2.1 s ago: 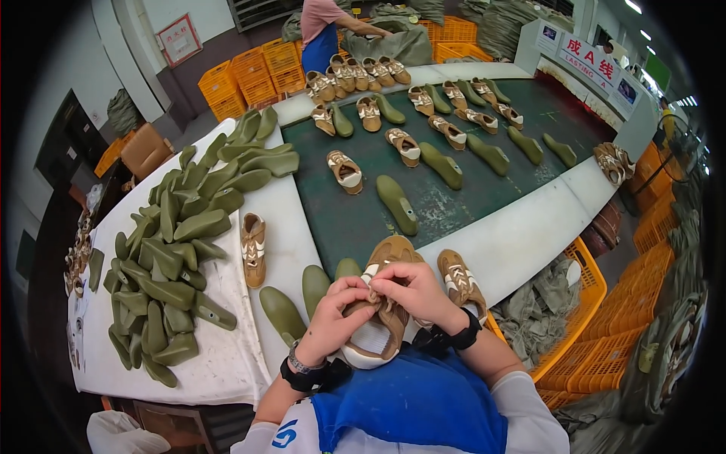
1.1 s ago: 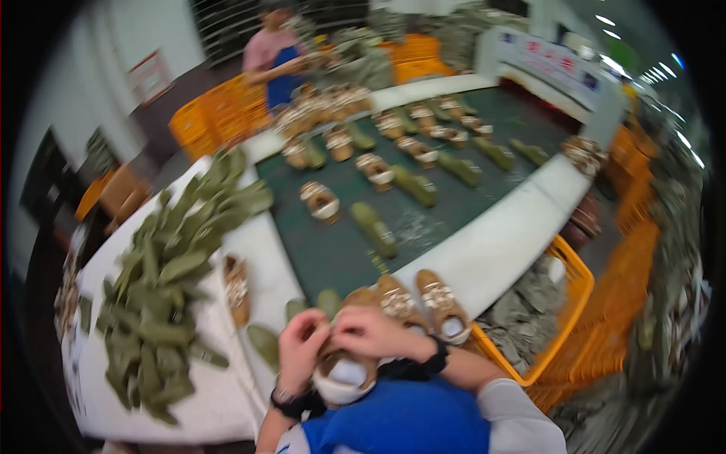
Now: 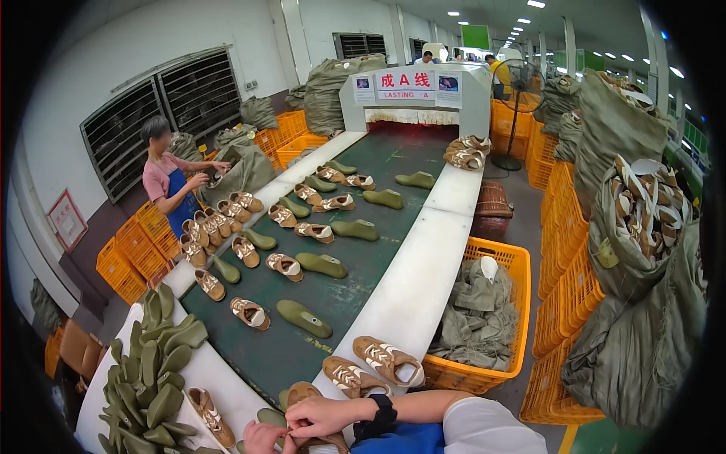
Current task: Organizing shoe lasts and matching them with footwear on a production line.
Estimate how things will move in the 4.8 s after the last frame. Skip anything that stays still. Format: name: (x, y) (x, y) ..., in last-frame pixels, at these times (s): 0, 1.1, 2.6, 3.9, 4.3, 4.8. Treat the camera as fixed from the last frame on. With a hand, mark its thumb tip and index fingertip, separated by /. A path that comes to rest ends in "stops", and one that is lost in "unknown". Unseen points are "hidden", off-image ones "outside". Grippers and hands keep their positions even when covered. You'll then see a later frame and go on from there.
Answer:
tan sneaker with white stripes: (312, 418) (317, 421) (274, 387) (287, 375) (252, 358) (226, 350)
left hand: (288, 435)/(286, 430) (281, 451)/outside (282, 414)/(242, 401) outside/(275, 445) outside outside
right hand: (295, 435)/(304, 428) (305, 436)/(307, 429) (303, 402)/(288, 396) (304, 381)/(304, 365) (265, 366)/(261, 357) (338, 375)/(339, 374)

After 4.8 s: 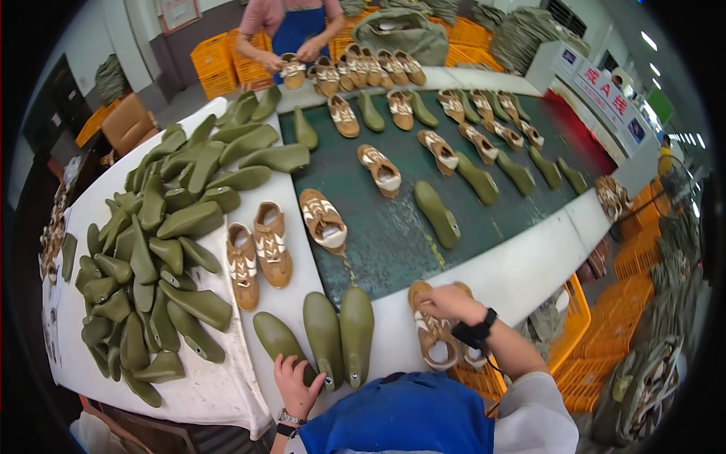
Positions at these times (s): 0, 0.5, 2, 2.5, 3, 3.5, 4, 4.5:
green shoe last: (356, 334) (357, 329) (379, 232) (356, 237) (372, 235) stops
pair of tan sneakers: (259, 254) (259, 254) (259, 254) (259, 254) (260, 260) (369, 236) (513, 280) (500, 301)
left hand: (324, 377)/(305, 365) (319, 371)/(305, 362) (319, 378)/(304, 362) (321, 371)/(305, 363) (325, 372)/(309, 365) (316, 370)/(303, 361) (388, 371)/(391, 353) (319, 364)/(306, 347)
right hand: (423, 309)/(421, 307) (355, 388)/(343, 372) (351, 224)/(352, 218) (370, 253)/(369, 235) (268, 259)/(260, 243) (394, 237)/(393, 235) (525, 279)/(514, 280) (460, 269)/(462, 256)

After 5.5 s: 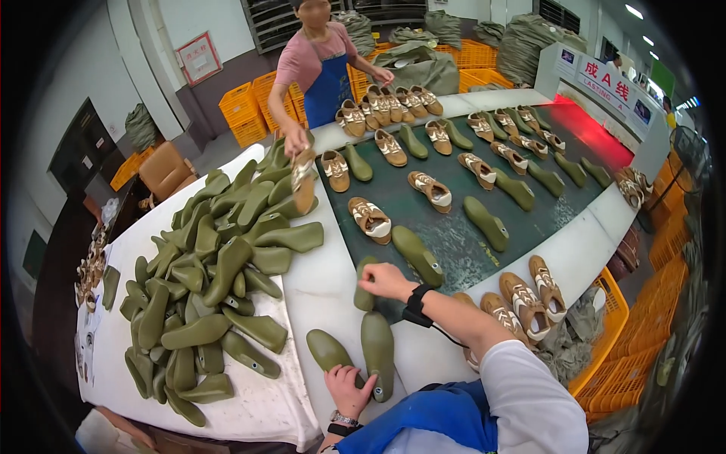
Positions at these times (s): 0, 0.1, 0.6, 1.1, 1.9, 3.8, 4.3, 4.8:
green shoe last: (366, 283) (376, 285) (373, 279) (372, 285) (388, 276) stops
tan sneaker with white stripes: (303, 179) (303, 179) (303, 179) (303, 285) (359, 319) (503, 320) stops
green shoe last: (331, 355) (331, 355) (331, 355) (331, 355) (331, 355) (331, 355) (359, 358) (364, 355)
green shoe last: (378, 354) (378, 354) (378, 354) (378, 354) (378, 354) (395, 351) stops
left hand: (375, 377)/(360, 373) (373, 378)/(358, 374) (365, 376)/(354, 371) (321, 318)/(296, 290) (328, 338)/(344, 316) (405, 380)/(396, 357) (385, 375)/(358, 355) (318, 338)/(307, 324)
right hand: (361, 289)/(366, 286) (376, 285)/(381, 284) (383, 307)/(385, 282) (380, 312)/(384, 288) (404, 281)/(393, 260) (423, 373)/(411, 349) (394, 379)/(384, 352) (395, 378)/(389, 353)

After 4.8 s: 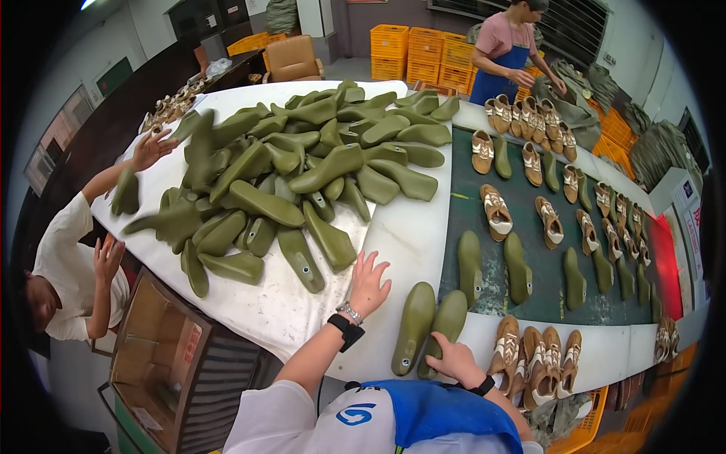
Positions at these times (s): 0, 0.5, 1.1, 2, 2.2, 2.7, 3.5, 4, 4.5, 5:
green shoe last: (444, 330) (443, 329) (444, 331) (439, 322) (444, 321) (448, 316) (442, 325) (428, 337) (431, 336) (447, 321)
green shoe last: hidden (261, 251) (277, 280) (377, 312) (385, 302) (389, 303) (398, 305) hidden hidden (397, 302)
left hand: (385, 281)/(385, 263) (315, 267)/(294, 250) (280, 279)/(262, 273) (380, 348)/(372, 315) (387, 340)/(374, 307) (377, 318)/(363, 303) (425, 355)/(415, 327) unknown
right hand: (428, 359)/(436, 334) (429, 357)/(435, 333) (428, 357)/(435, 333) (422, 356)/(427, 337) (426, 356)/(433, 337) (424, 356)/(428, 335) (422, 363)/(433, 341) (424, 369)/(422, 363) (420, 370)/(422, 361) (420, 358)/(428, 337)

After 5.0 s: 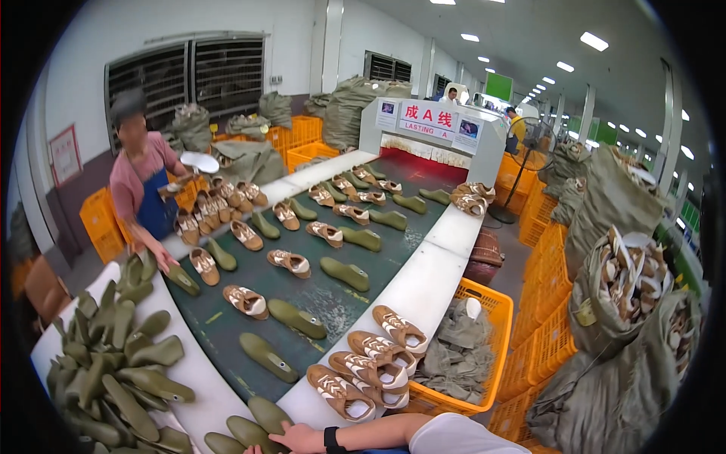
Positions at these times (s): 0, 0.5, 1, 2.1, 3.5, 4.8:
green shoe last: (268, 356) (268, 356) (268, 356) (268, 356) (248, 349) hidden
green shoe last: (252, 434) (252, 434) (262, 437) hidden (267, 446) (267, 446)
green shoe last: (273, 418) (275, 424) (292, 428) stops
green shoe last: (180, 278) (180, 278) (180, 278) (301, 404) (319, 415) (319, 415)
tan sneaker with white stripes: (340, 393) (340, 393) (340, 393) (340, 393) (223, 453) (269, 386)
right hand: outside/(275, 439) (303, 452)/(292, 447) (264, 397)/(261, 391) (334, 425)/(337, 415) (263, 362)/(261, 352) (302, 407)/(289, 382)

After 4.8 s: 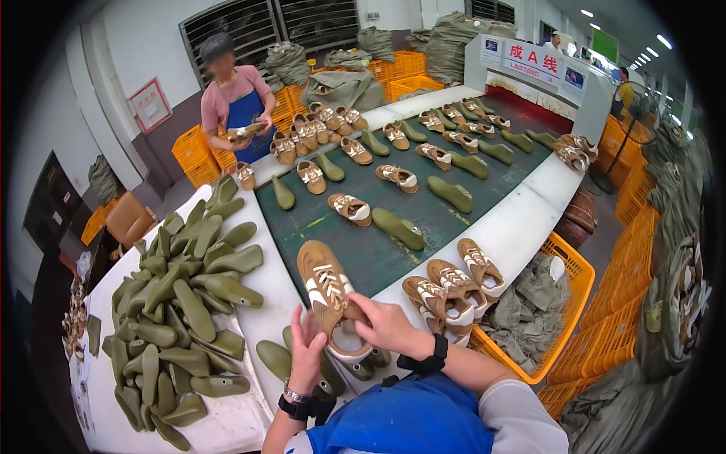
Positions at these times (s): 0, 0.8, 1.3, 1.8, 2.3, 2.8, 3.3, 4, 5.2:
tan sneaker with white stripes: (332, 297) (325, 300) (351, 328) (331, 243) (309, 228) (290, 238) stops
tan sneaker with white stripes: (246, 133) (246, 133) (246, 133) (300, 277) (283, 262) (234, 289) (322, 342) (311, 324) (383, 315)
left hand: (326, 335)/(311, 307) (312, 328)/(306, 318) (308, 342)/(297, 332) (312, 296)/(301, 299) (285, 283)/(288, 290) (256, 361)/(259, 360) (288, 332)/(285, 308) (303, 336)/(301, 317) (368, 336)/(364, 323)
right hand: (356, 324)/(350, 295) (352, 325)/(347, 305) (356, 335)/(350, 320) (339, 255)/(340, 245) (313, 239)/(314, 231) (284, 282)/(279, 280) (355, 329)/(343, 332) (502, 336)/(498, 335) (398, 335)/(388, 321)

